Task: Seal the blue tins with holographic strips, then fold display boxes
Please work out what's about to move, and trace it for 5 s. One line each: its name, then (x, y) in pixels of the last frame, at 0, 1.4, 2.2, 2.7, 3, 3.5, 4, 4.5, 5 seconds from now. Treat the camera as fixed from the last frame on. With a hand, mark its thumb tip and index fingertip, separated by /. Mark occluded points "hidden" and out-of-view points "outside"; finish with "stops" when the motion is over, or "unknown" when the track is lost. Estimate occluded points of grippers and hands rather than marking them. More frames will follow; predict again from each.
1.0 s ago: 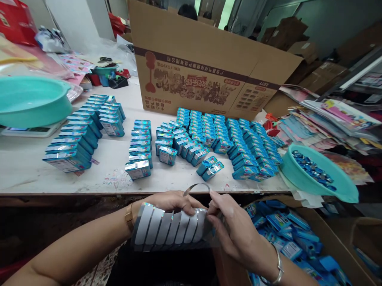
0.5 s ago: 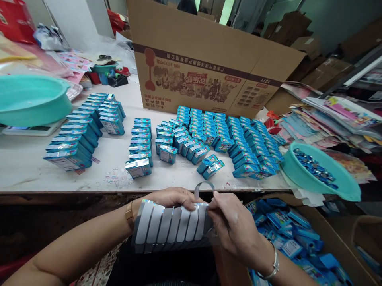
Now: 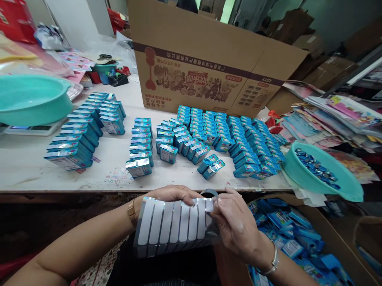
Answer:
holographic sticker sheet: (174, 226) (211, 211) (211, 211) (217, 212) (215, 208) (214, 203) (214, 205) (233, 210) (234, 205)
blue tin: (208, 163) (208, 163) (208, 163) (206, 161) (195, 150) stops
blue tin: (214, 169) (214, 169) (212, 170) (210, 168) (201, 154) stops
blue tin: hidden hidden hidden hidden hidden (245, 160) (243, 160) (238, 151) (231, 163)
blue tin: hidden hidden hidden hidden hidden (244, 164) (241, 165) (233, 157) (236, 166)
blue tin: hidden hidden hidden hidden hidden (240, 169) (236, 170) (229, 164) (241, 165)
holographic strip: (209, 193) (207, 141) (214, 141) (221, 143) (233, 134) (233, 134) (233, 134) hidden hidden
right hand: (219, 212)/(207, 206) (215, 155)/(221, 141) (215, 155)/(221, 141) (219, 152)/(228, 141) (229, 159)/(250, 145) (238, 168)/(254, 148) (235, 168)/(250, 144) (226, 159)/(247, 143) (252, 157)/(262, 153)

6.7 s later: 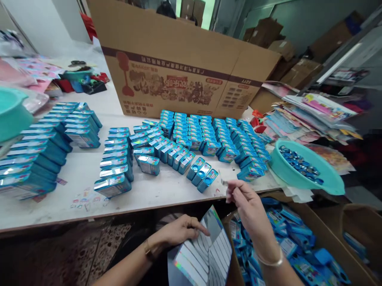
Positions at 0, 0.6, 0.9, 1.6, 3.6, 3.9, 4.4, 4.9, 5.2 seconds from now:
holographic sticker sheet: (203, 253) (201, 250) (198, 245) (203, 237) (169, 275) (171, 241) outside outside outside
holographic strip: (225, 184) (207, 207) (207, 196) (207, 177) hidden hidden (208, 184) stops
left hand: (197, 240)/(211, 238) (202, 238)/(213, 226) (206, 201)/(205, 216) (206, 184)/(204, 195) unknown
right hand: (232, 188)/(226, 185) (213, 196)/(217, 204) (212, 188)/(216, 195) (212, 173)/(212, 177) (185, 264)/(171, 209) (186, 227)/(194, 191) (148, 279)/(138, 255) (154, 267)/(147, 263) (152, 274)/(145, 263)

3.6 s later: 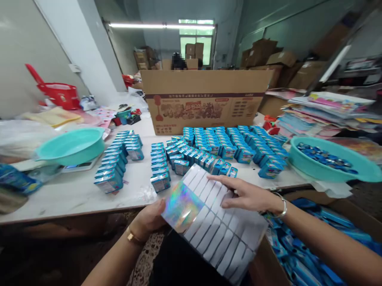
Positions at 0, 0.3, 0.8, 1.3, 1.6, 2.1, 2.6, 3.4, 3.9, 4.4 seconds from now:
holographic sticker sheet: (214, 222) (211, 205) (168, 234) (173, 254) (173, 254) (176, 253) (177, 250) (182, 242) (180, 247) (179, 240)
holographic strip: hidden hidden hidden hidden hidden hidden hidden hidden (228, 187) (286, 168)
right hand: (224, 206)/(209, 178) (220, 191)/(221, 171) (204, 210)/(197, 196) (205, 209)/(200, 211) (205, 213)/(199, 207) (208, 211)/(204, 212) (214, 210)/(208, 201) (241, 216)/(231, 216) (213, 210)/(202, 199) (247, 194)/(244, 184)

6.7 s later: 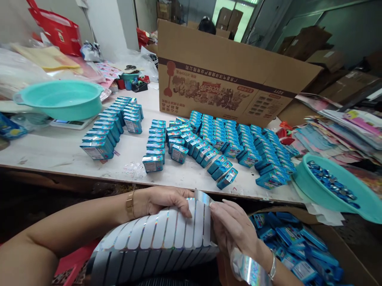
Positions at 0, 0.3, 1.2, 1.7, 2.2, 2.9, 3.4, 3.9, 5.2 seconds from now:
holographic sticker sheet: (158, 238) (160, 238) (160, 239) (169, 230) (169, 212) (176, 187) stops
holographic strip: (251, 270) (258, 274) (263, 229) (298, 227) (274, 146) hidden hidden hidden hidden
holographic strip: (203, 197) (206, 202) (207, 191) (218, 201) (230, 165) (225, 159) stops
left hand: (190, 220)/(203, 212) (190, 219)/(203, 211) (191, 217)/(211, 207) (182, 204)/(195, 201) (190, 186)/(197, 176) (224, 168)/(219, 177) (223, 170)/(219, 179) (218, 171)/(215, 177) (219, 162)/(214, 163)
right hand: (216, 247)/(215, 212) (219, 234)/(217, 211) (219, 210)/(216, 196) (229, 214)/(230, 197) (239, 165)/(277, 139) (230, 158)/(241, 137) (228, 162)/(234, 143) (233, 159)/(245, 140) (226, 157)/(223, 138)

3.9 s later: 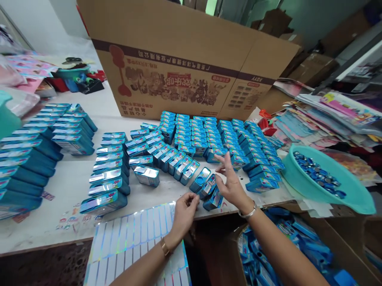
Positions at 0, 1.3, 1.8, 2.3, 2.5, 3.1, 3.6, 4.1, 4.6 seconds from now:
blue tin: (201, 180) (201, 180) (201, 180) (202, 179) (202, 179) (203, 173) stops
blue tin: (207, 188) (207, 188) (207, 188) (207, 188) (209, 192) (209, 179) stops
blue tin: (213, 200) (213, 200) (213, 200) (213, 200) (216, 201) (217, 184) (216, 181) stops
blue tin: hidden hidden hidden hidden hidden (238, 157) (229, 199) (223, 201) (223, 201)
holographic strip: hidden hidden hidden hidden hidden hidden hidden (246, 207) (228, 221)
holographic strip: hidden (199, 181) (196, 172) (203, 176) (203, 177) (204, 170) stops
holographic strip: (208, 186) (208, 186) (208, 186) (208, 186) (209, 191) (211, 176) stops
left hand: (201, 194)/(198, 200) (200, 183)/(195, 182) (198, 184)/(192, 184) (194, 189)/(192, 186) (215, 210)/(198, 187) (210, 190)/(193, 178) (209, 207)/(195, 187) (197, 203)/(211, 201) (209, 215)/(217, 220)
right hand: (217, 175)/(228, 151) (208, 172)/(201, 148) (205, 172)/(203, 149) (208, 172)/(214, 147) (213, 169)/(219, 145) (222, 157)/(228, 136) (227, 189)/(260, 180) (263, 222)/(249, 209) (247, 227)/(236, 230)

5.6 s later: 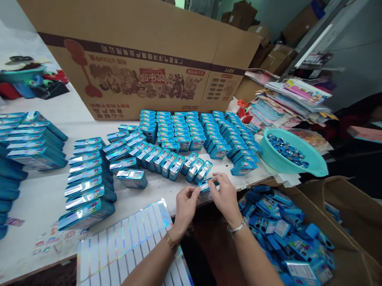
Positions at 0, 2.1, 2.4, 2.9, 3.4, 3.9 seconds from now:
holographic sticker sheet: (128, 250) outside outside hidden hidden outside
blue tin: hidden (214, 200) (201, 200) (220, 154) (224, 152) (215, 161)
left hand: (201, 187)/(199, 195) (135, 240)/(138, 212) (110, 257)/(122, 253) unknown
right hand: (212, 181)/(210, 184) (212, 195)/(214, 167) (200, 194)/(200, 171) (214, 149)/(216, 141) (224, 144)/(222, 135) (166, 187)/(173, 179)

